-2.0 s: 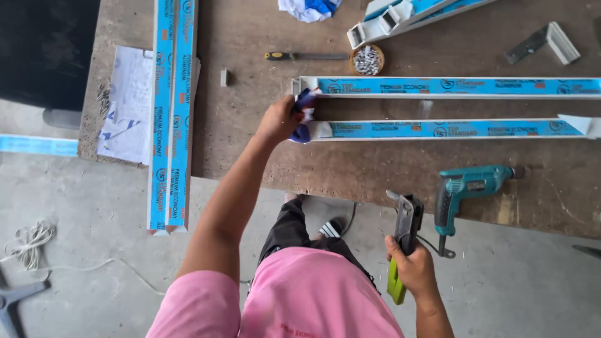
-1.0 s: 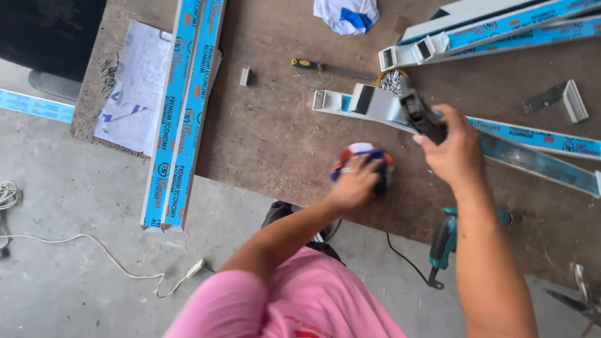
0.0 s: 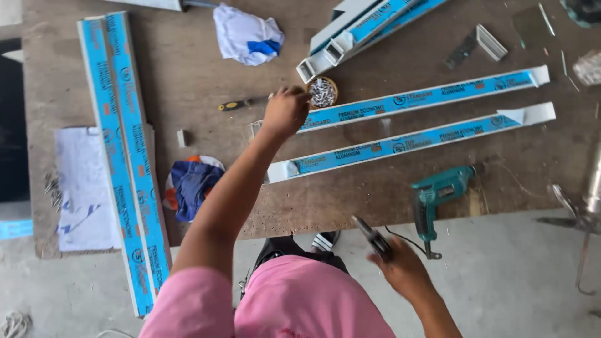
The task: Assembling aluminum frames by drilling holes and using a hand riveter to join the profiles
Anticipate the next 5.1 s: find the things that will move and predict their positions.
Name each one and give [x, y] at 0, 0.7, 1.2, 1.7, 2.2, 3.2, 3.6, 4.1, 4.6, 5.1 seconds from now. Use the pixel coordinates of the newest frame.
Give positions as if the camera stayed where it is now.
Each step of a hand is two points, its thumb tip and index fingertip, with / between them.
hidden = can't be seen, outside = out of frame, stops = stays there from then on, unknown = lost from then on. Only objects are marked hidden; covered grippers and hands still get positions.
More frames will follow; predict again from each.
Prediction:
hand riveter with green handles: [377, 241] [372, 213] [351, 202] [385, 216] [363, 211] [218, 176] stops
teal electric drill: [439, 190] [439, 190] [439, 190] [439, 190] [439, 190] [439, 190] [437, 187] [477, 194] [348, 200] [335, 201]
aluminum profile with blue film: [413, 143] [413, 143] [413, 143] [413, 143] [413, 143] [413, 143] [413, 143] [408, 157] [442, 146] [438, 145]
small aluminum bracket: [182, 138] [182, 138] [182, 138] [182, 138] [182, 138] [169, 137] [207, 150] [254, 166] stops
small silver rivet: hidden [348, 104] [350, 152] [402, 177] [376, 179] [183, 140] stops
left hand: [300, 106]/[308, 102] [343, 97]/[349, 93] [350, 133]/[346, 134] [381, 161]/[389, 150] [364, 178]/[369, 167] [178, 132]/[176, 129] [252, 167]/[250, 162] [351, 193]/[337, 162] [354, 180]/[347, 156] [356, 180]/[349, 155]
right hand: [368, 255]/[380, 258] [370, 214]/[371, 237] [362, 200]/[361, 211] [392, 217]/[381, 218] [367, 217]/[365, 218] [270, 170]/[274, 148] [404, 195]/[465, 193] [447, 227]/[483, 207] [365, 233]/[336, 191] [347, 233]/[321, 193]

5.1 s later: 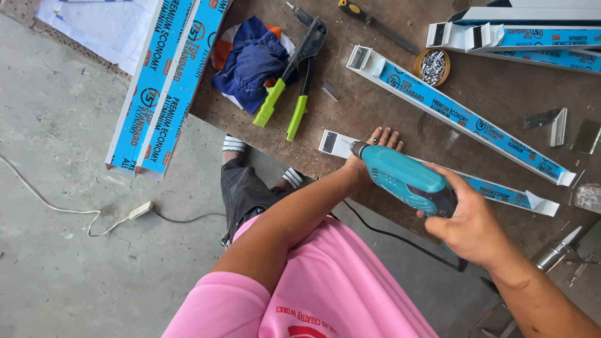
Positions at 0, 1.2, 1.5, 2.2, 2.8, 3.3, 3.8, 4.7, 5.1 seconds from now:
teal electric drill: [407, 180] [397, 184] [395, 193] [395, 192] [410, 179] [405, 178] [394, 187] [397, 191] [423, 182]
aluminum profile with blue film: [460, 181] [438, 176] [440, 177] [442, 170] [358, 144] [356, 146] [442, 177] [412, 159] [345, 137]
left hand: [394, 169]/[403, 143] [398, 166]/[405, 145] [404, 164]/[407, 144] [398, 157]/[406, 143] [400, 170]/[407, 143] [400, 165]/[406, 143] [407, 163]/[408, 146] [393, 155]/[401, 144] [400, 166]/[408, 146]
right hand: [432, 219]/[420, 168] [423, 224]/[410, 159] [420, 234]/[406, 169] [437, 227]/[406, 170] [446, 216]/[421, 164] [438, 214]/[414, 159] [423, 224]/[403, 158] [455, 213]/[401, 174] [479, 213]/[436, 164]

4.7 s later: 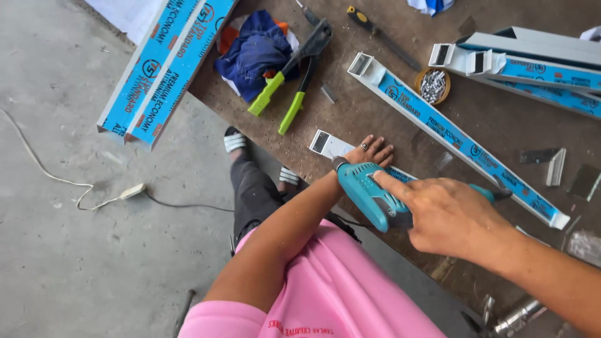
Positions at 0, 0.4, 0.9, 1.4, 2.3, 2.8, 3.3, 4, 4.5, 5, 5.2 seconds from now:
teal electric drill: [373, 194] [400, 191] [431, 153] [423, 152] [421, 149] [420, 146] [430, 168] [394, 178] [378, 179] [397, 171] [395, 166]
aluminum profile with blue film: [402, 176] [338, 144] [451, 219] [460, 216] [456, 210] [457, 208] [415, 188] [412, 191] [440, 209] [427, 199] [425, 195]
small aluminum bracket: [329, 93] [329, 93] [324, 93] [317, 135] [316, 134] [316, 136] [316, 132] [317, 133] [319, 133] [319, 130] [317, 129]
left hand: [382, 168]/[391, 158] [386, 178]/[396, 160] [334, 106]/[317, 111] [318, 143]/[316, 141] [325, 157]/[322, 135] [328, 153]/[325, 136] [336, 152]/[324, 136] [334, 154]/[327, 139] [332, 155]/[330, 151] [336, 153]/[325, 137] [334, 151]/[323, 136]
right hand: [424, 220]/[376, 175] [448, 223]/[411, 167] [431, 190]/[420, 169] [432, 183]/[409, 169] [433, 180]/[408, 165] [431, 180]/[407, 165] [443, 203]/[441, 173] [432, 209]/[416, 164] [415, 210]/[395, 168] [429, 209]/[415, 153] [429, 201]/[417, 146]

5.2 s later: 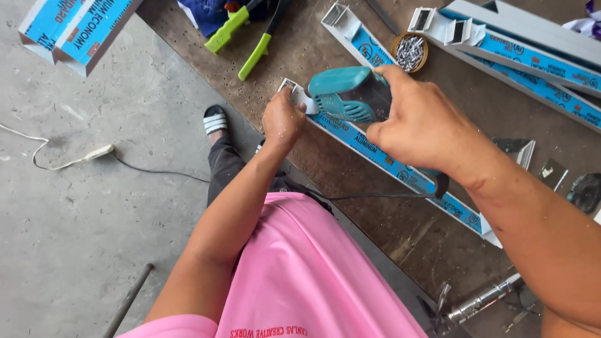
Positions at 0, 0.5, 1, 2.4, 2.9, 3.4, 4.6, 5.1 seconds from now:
teal electric drill: [347, 94] [341, 96] [333, 96] [307, 171] [298, 165] [298, 165] [292, 168] [298, 171]
left hand: [302, 109]/[292, 92] [301, 109]/[294, 95] [301, 106]/[294, 93] [271, 130]/[281, 123] stops
right hand: [377, 131]/[374, 77] [371, 128]/[368, 73] [368, 126]/[359, 83] [305, 213]/[333, 172] [294, 204]/[323, 165] [293, 203]/[325, 166] [293, 208]/[317, 160] [299, 210]/[323, 164]

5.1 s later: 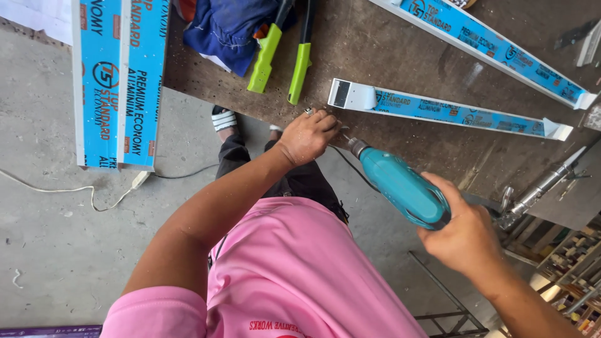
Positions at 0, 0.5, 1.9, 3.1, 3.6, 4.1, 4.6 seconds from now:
teal electric drill: [403, 187] [399, 185] [471, 217] [413, 188] [413, 188] [411, 188] [402, 192]
left hand: [331, 132]/[339, 124] [329, 131]/[339, 123] [282, 152]/[288, 123] [337, 138]/[330, 141] [337, 137]/[331, 139] [336, 139]/[334, 137] [334, 138]/[332, 142]
right hand: [423, 228]/[426, 173] [431, 225]/[419, 166] [489, 255]/[495, 209] [442, 230]/[433, 177] [441, 229]/[433, 177] [438, 228]/[431, 173] [434, 241]/[427, 173]

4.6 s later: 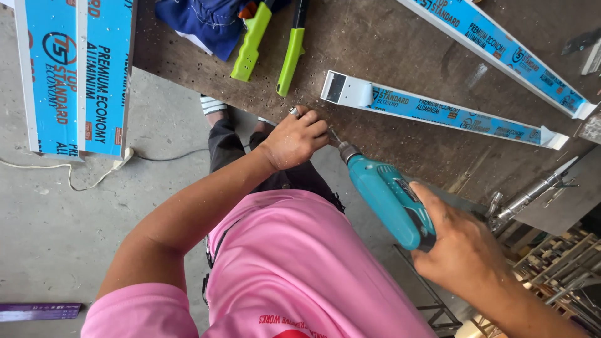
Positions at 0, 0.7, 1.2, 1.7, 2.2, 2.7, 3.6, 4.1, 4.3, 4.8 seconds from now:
teal electric drill: [390, 200] [399, 188] [392, 178] [387, 171] [393, 163] [384, 161] [489, 216] [474, 171] stops
small aluminum bracket: hidden hidden hidden hidden hidden hidden hidden [164, 256] [167, 265] [153, 244]
left hand: [323, 136]/[320, 141] [325, 138]/[325, 140] [322, 136]/[323, 139] [320, 137]/[322, 139] [321, 136]/[322, 139] [319, 138]/[323, 139] [168, 216]/[160, 220] [155, 245]/[160, 245] [154, 255]/[162, 258] [152, 246]/[149, 234]
right hand: [419, 254]/[417, 183] [427, 238]/[422, 171] [425, 236]/[417, 173] [429, 236]/[406, 173] [446, 232]/[412, 170] [445, 229]/[408, 173] [481, 248]/[510, 234] [445, 169]/[478, 178] [371, 148]/[407, 136] [225, 146]/[241, 131]

